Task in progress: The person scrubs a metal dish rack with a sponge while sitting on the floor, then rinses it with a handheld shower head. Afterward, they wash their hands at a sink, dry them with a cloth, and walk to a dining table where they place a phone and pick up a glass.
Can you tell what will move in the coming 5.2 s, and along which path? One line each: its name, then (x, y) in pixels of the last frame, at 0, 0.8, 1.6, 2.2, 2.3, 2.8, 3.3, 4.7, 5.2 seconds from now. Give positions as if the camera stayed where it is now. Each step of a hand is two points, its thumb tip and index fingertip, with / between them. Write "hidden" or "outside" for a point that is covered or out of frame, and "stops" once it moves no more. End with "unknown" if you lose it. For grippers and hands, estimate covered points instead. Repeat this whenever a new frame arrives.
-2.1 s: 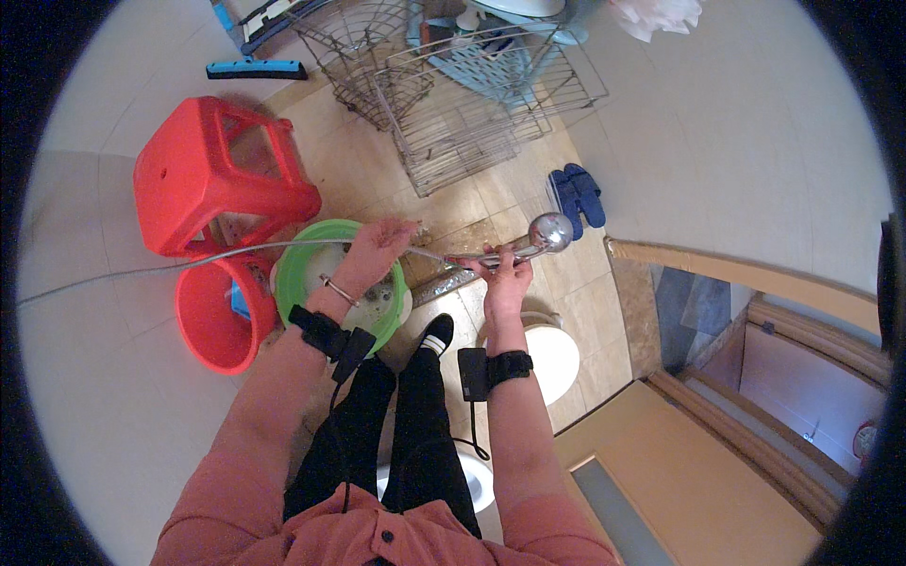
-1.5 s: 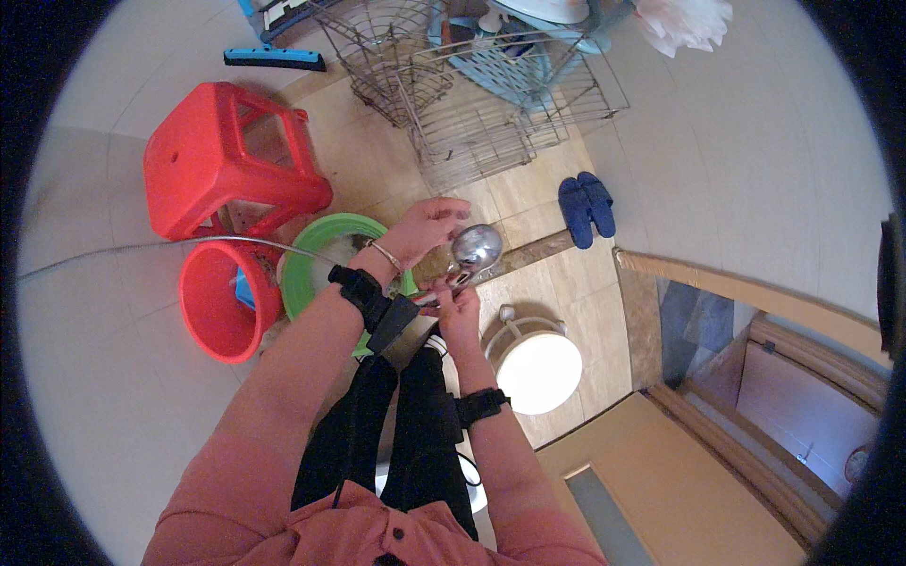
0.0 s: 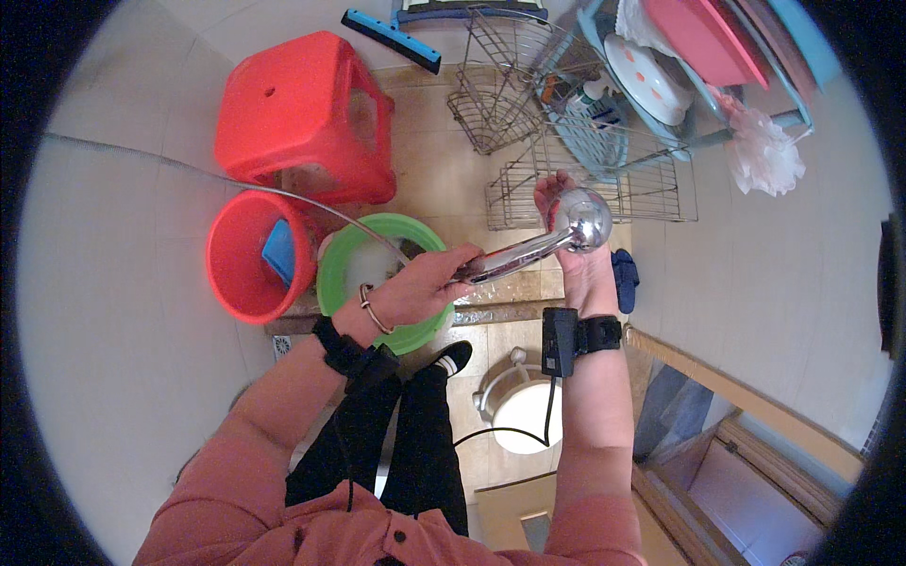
chrome handheld shower head: (549, 239) (383, 111) (301, 87) (319, 46) (315, 40) (176, 8) (88, 82) hidden hidden
left hand: (471, 290)/(479, 262) (333, 176)/(322, 142) unknown
right hand: (580, 190)/(560, 181) (357, 207)/(366, 192) (309, 178)/(317, 176) (313, 160)/(329, 161) (308, 152)/(324, 155) (146, 117)/(153, 126) (100, 170)/(124, 135) (609, 390)/(598, 381) (619, 425)/(609, 394)

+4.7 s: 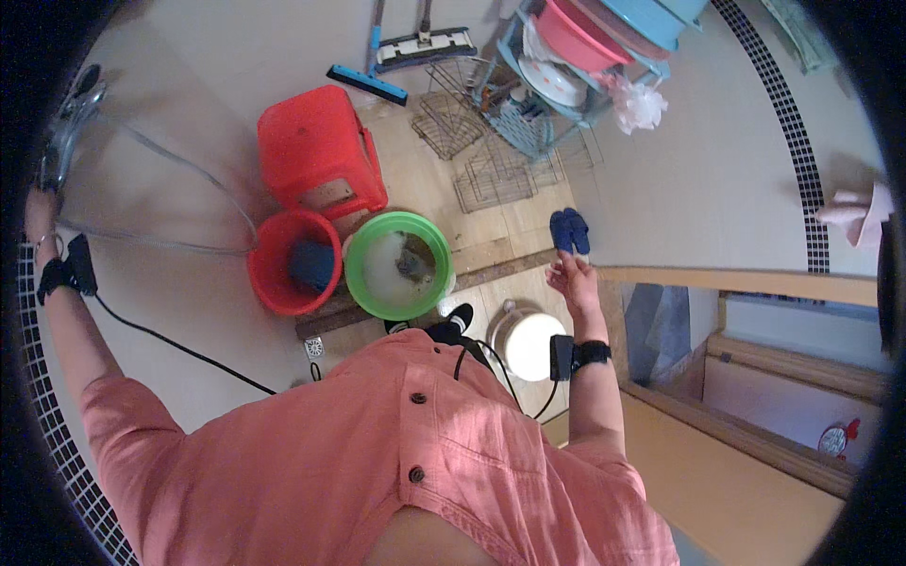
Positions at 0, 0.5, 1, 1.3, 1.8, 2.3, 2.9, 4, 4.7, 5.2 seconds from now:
chrome handheld shower head: hidden hidden (66, 163) (73, 128) (73, 128) (73, 128) (73, 128) (73, 128) hidden hidden
rectangular metal wire dish rack: (517, 167) (517, 167) (517, 167) (517, 167) (517, 167) (517, 167) (517, 167) (517, 167) (543, 143) (544, 167)
right hand: (564, 255)/(558, 257) (571, 252)/(563, 248) (561, 262)/(554, 264) (574, 256)/(569, 273) (604, 275)/(598, 297) (610, 271)/(602, 275) (656, 281)/(645, 300) (633, 210)/(626, 219) (572, 161)/(567, 169) (583, 204)/(577, 197)

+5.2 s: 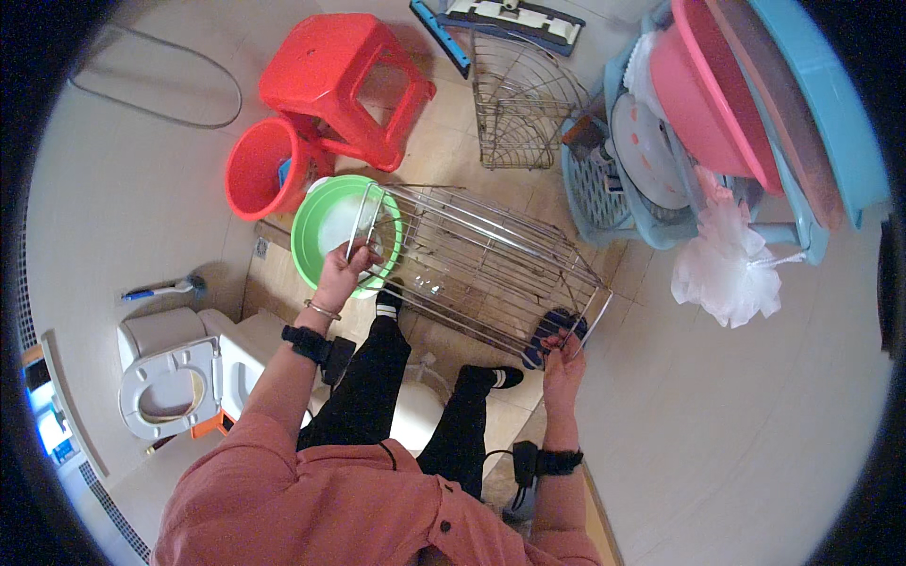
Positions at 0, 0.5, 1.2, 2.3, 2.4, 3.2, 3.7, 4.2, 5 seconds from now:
rectangular metal wire dish rack: (478, 269) (442, 269) (513, 233) (527, 206) (528, 204) (516, 234) (515, 229) stops
left hand: (366, 249)/(374, 243) (322, 265)/(327, 247) (427, 216)/(427, 218) (440, 171)/(437, 163) (441, 173)/(438, 164) (423, 213)/(426, 195) (426, 210)/(421, 192) (422, 188)/(425, 172) (558, 422)/(551, 413)
right hand: (553, 346)/(557, 331) (522, 395)/(526, 371) (586, 307)/(582, 300) (601, 263)/(598, 261) (602, 264)/(597, 262) (579, 302)/(582, 288) (577, 296)/(580, 290) (576, 462)/(568, 464) (586, 545)/(577, 546)

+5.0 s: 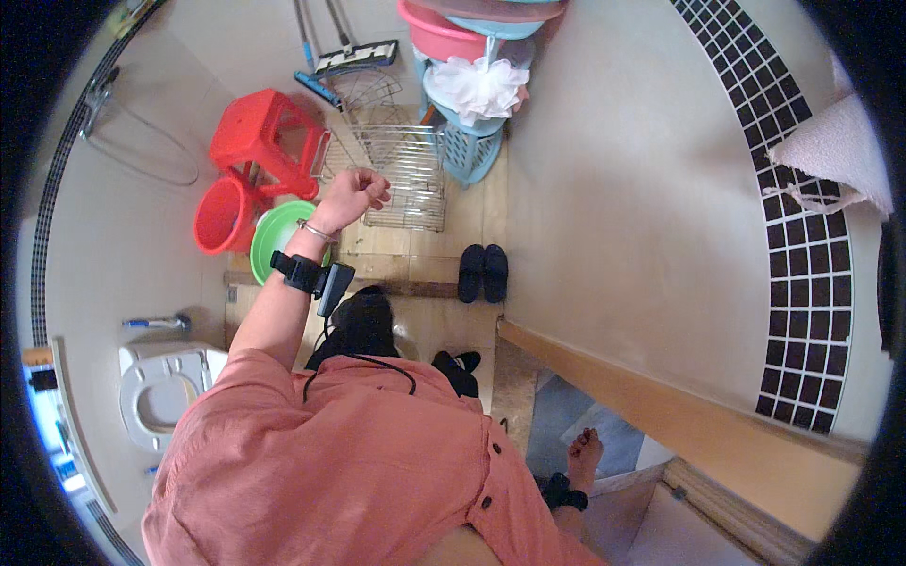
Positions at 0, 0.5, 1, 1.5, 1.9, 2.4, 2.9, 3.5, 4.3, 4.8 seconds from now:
left hand: (384, 185)/(385, 191) (445, 245)/(446, 251) (498, 310)/(504, 313) (610, 468)/(601, 459) (661, 466)/(654, 460) (720, 407)/(715, 405) (771, 305)/(769, 308) (781, 257)/(779, 258) (774, 147)/(772, 126) (774, 99)/(769, 94)
right hand: (594, 428)/(585, 433) (605, 421)/(597, 426) (626, 413)/(616, 419) (649, 457)/(644, 463) (645, 477)/(640, 485) (679, 463)/(674, 467) (730, 429)/(725, 432) (774, 355)/(771, 362) (818, 193)/(816, 201) (778, 102)/(776, 99)

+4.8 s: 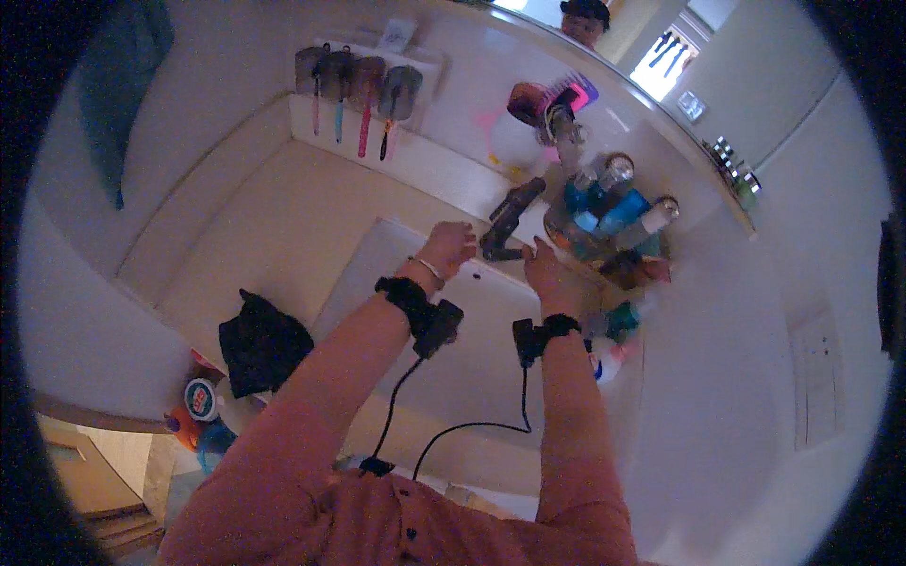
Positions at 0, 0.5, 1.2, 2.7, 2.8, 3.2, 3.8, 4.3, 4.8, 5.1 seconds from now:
left hand: (476, 237)/(477, 231) (496, 244)/(497, 244) (464, 236)/(475, 244) (453, 252)/(471, 259) (454, 252)/(471, 259) (475, 250)/(485, 251) (479, 265)/(487, 268) (472, 300)/(478, 283) (476, 275)/(478, 278) (466, 275)/(461, 271)
right hand: (530, 248)/(537, 243) (512, 255)/(516, 256) (472, 243)/(469, 250) (466, 255)/(458, 262) (466, 253)/(458, 261) (456, 260)/(468, 258) (480, 250)/(466, 248) (456, 270)/(455, 272) (479, 261)/(456, 263) (474, 263)/(449, 262)

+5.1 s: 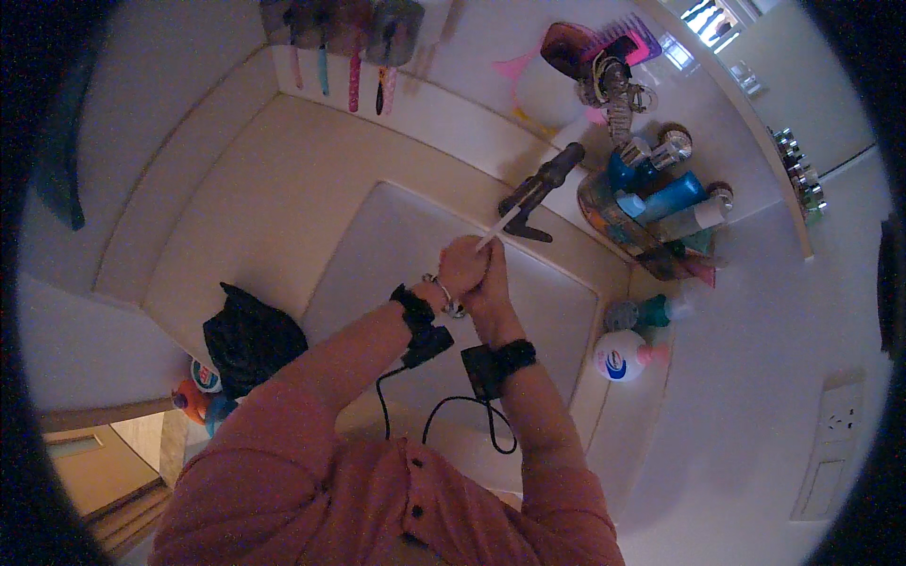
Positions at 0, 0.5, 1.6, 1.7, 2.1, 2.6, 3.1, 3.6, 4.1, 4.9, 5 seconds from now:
left hand: (482, 248)/(476, 242) (459, 217)/(464, 227) (482, 267)/(483, 259) (486, 275)/(488, 266) (479, 297)/(489, 293) (449, 219)/(464, 235) (464, 224)/(490, 225) (490, 256)/(485, 252) (492, 272)/(492, 265) (469, 245)/(468, 232) (467, 250)/(463, 244)
right hand: (491, 237)/(462, 235) (475, 223)/(463, 227) (480, 267)/(483, 254) (474, 259)/(475, 246) (461, 258)/(474, 269) (464, 225)/(456, 233) (467, 227)/(474, 232) (472, 281)/(473, 269) (467, 246)/(464, 246) (477, 229)/(458, 226) (471, 229)/(453, 230)

